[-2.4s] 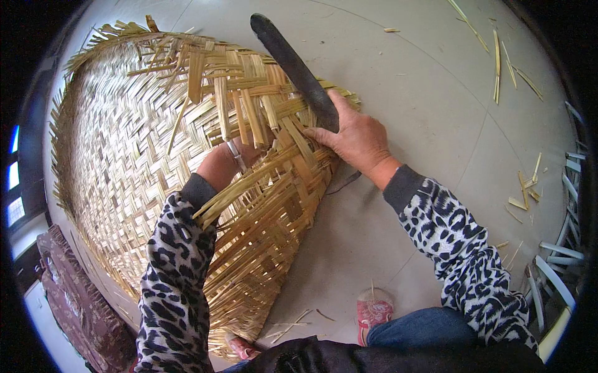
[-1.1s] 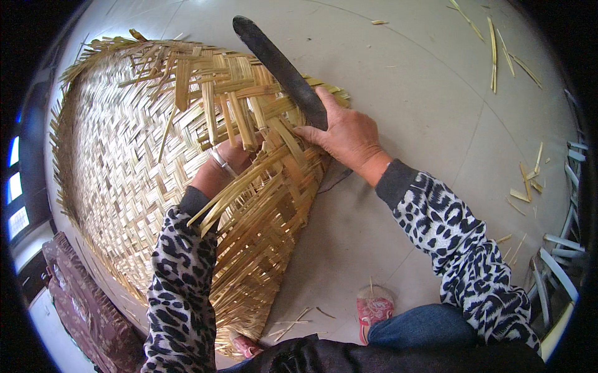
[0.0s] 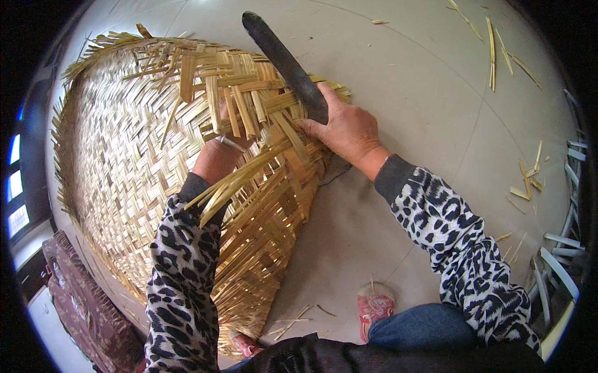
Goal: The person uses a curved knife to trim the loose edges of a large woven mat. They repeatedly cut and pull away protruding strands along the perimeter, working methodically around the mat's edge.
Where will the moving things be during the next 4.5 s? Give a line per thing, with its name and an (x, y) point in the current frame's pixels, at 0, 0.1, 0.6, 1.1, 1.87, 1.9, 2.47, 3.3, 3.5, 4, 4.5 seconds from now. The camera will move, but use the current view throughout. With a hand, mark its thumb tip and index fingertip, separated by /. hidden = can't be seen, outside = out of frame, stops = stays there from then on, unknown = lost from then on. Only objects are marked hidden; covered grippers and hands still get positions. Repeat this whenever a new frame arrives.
curved dark metal knife: (298, 79) (299, 79) (301, 77) (312, 84) (310, 104) (310, 103) (248, 69) (247, 77) (246, 76) (253, 68) (266, 58)
large woven reed mat: (163, 163) (163, 163) (160, 165) (155, 167) (156, 162) (156, 163) (148, 174) (143, 176) stops
left hand: (250, 140)/(249, 122) (236, 135)/(236, 115) (293, 176)/(271, 127) (275, 149)/(253, 121) (277, 151)/(257, 122) (277, 152)/(257, 122) (282, 153)/(263, 126) (261, 217)/(256, 179) (257, 251)/(248, 214) (263, 242)/(261, 207) (262, 246)/(260, 208)
right hand: (299, 123)/(322, 85) (299, 122)/(323, 85) (299, 121)/(326, 85) (322, 123)/(328, 82) (335, 162)/(319, 122) (332, 161)/(318, 120) (281, 99)/(263, 73) (282, 103)/(261, 84) (286, 101)/(263, 83) (297, 96)/(270, 74) (300, 99)/(283, 67)

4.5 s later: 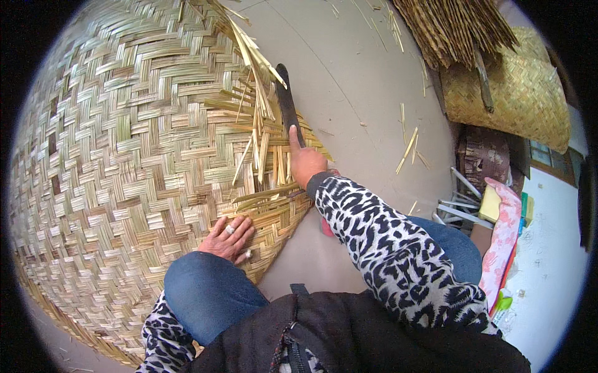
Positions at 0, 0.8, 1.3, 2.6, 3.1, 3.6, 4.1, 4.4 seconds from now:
curved dark metal knife: (289, 112) (341, 122) (337, 115) (44, 248) (175, 301) (173, 316) (179, 317) (178, 313)
left hand: (248, 256)/(253, 227) (248, 254)/(252, 227) (249, 255)/(252, 227) (208, 301)/(186, 310) (200, 307)/(182, 315) (145, 334)/(139, 331) (145, 336)/(145, 334) (147, 335)/(151, 335)
right hand: (299, 156)/(298, 127) (331, 155)/(340, 134) (345, 152)/(343, 128) (96, 224)/(61, 249) (202, 284)/(179, 292) (204, 307)/(180, 309) (205, 309)/(184, 310) (204, 305)/(184, 305)

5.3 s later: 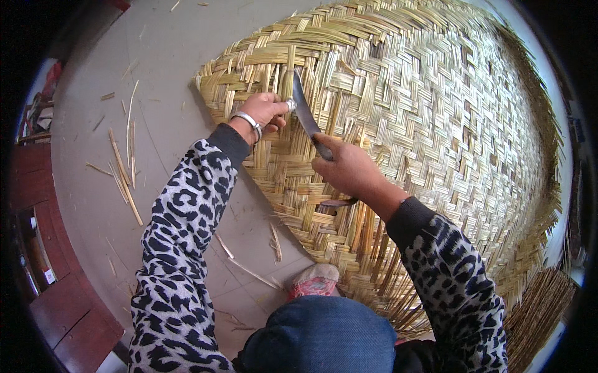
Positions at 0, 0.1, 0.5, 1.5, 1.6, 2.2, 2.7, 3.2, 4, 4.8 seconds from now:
curved dark metal knife: (307, 119) (306, 114) (307, 108) (347, 166) (335, 171) (322, 150) (318, 149) (312, 141) (315, 138) (353, 175)
left hand: (289, 103)/(286, 107) (287, 96)/(285, 101) (293, 91)/(289, 99) (306, 111)/(304, 114) (306, 115)/(304, 119) (296, 114)/(296, 116) (297, 103)/(294, 112) (301, 111)/(295, 118) (303, 116)/(290, 123) (327, 123)/(323, 121)
right hand: (317, 164)/(320, 140) (314, 159)/(318, 135) (315, 152)/(319, 123) (367, 244)/(362, 198) (358, 240)/(352, 195) (335, 197)/(337, 173) (327, 198)/(332, 185) (309, 183)/(320, 157) (320, 182)/(325, 158) (369, 250)/(367, 205)

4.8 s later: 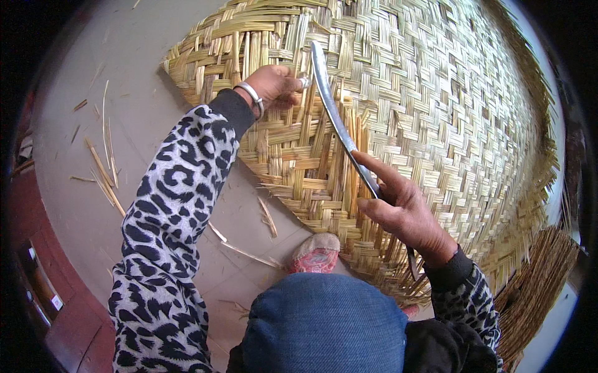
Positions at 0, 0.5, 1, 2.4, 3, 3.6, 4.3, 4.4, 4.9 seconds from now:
curved dark metal knife: (338, 126) (313, 126) (308, 124) (360, 142) (332, 140) (319, 130) (317, 121) (317, 120) (366, 175)
left hand: (303, 82)/(300, 82) (288, 94)/(281, 101) (276, 83)/(278, 91) (301, 97)/(301, 82) (303, 108)/(298, 112) (294, 101)/(296, 110) (298, 109)/(287, 120) (294, 121)/(279, 125) (279, 126)/(278, 120)
right hand: (368, 206)/(358, 158) (346, 187)/(339, 155) (327, 173)/(326, 141) (382, 210)/(376, 173) (359, 199)/(353, 169) (339, 184)/(336, 150) (329, 164)/(329, 133) (330, 164)/(329, 134) (382, 238)/(384, 200)

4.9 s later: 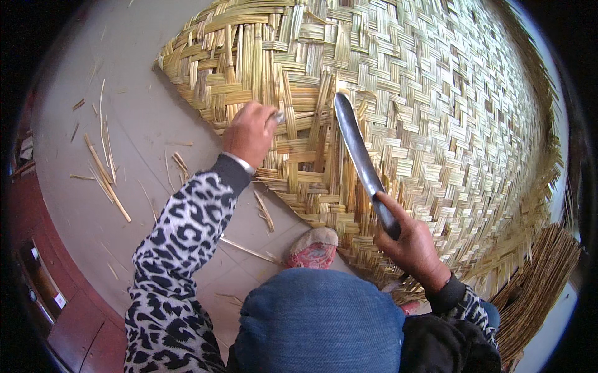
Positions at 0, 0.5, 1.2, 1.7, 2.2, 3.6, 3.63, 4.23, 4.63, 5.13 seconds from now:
curved dark metal knife: (364, 168) (406, 143) (350, 94) (349, 93) (356, 102) (360, 108) (358, 105) (349, 101) (340, 92) (339, 78)
left hand: (275, 119)/(274, 112) (278, 151)/(285, 126) (297, 174)/(302, 149) (295, 168)/(298, 150) (303, 104)/(304, 102) (288, 131)/(286, 118) (279, 125)/(276, 110) (273, 154)/(276, 131) (273, 141)/(270, 118) (265, 117)/(261, 94)
right hand: (380, 233)/(382, 194) (408, 192)/(421, 161) (354, 140)/(353, 133) (354, 147)/(352, 142) (347, 146)/(345, 130) (345, 147)/(340, 139) (346, 150)/(340, 143) (343, 138)/(338, 130) (338, 126)/(332, 110) (335, 114)/(338, 102)

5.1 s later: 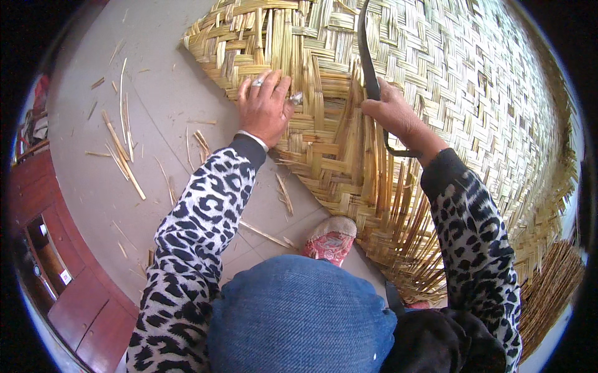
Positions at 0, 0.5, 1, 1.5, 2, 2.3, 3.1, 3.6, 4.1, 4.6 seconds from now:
curved dark metal knife: (368, 67) (368, 77) (397, 71) (421, 118) (393, 148) (377, 151) (353, 145) (349, 137) (370, 140) (360, 139)
left hand: (291, 101)/(289, 78) (287, 102)/(283, 82) (279, 97)/(276, 72) (278, 107)/(281, 84) (352, 111)/(354, 110) (345, 120)/(342, 120) (328, 103)/(326, 109) (321, 100)/(323, 107) (339, 113)/(329, 115) (332, 104)/(330, 108)
right hand: (363, 102)/(366, 91) (362, 111)/(353, 97) (385, 92)/(388, 95) (421, 176)/(422, 157) (402, 221)/(402, 193) (393, 226)/(395, 196) (379, 211)/(373, 176) (373, 181)/(364, 160) (397, 196)/(388, 172) (385, 189)/(378, 162)

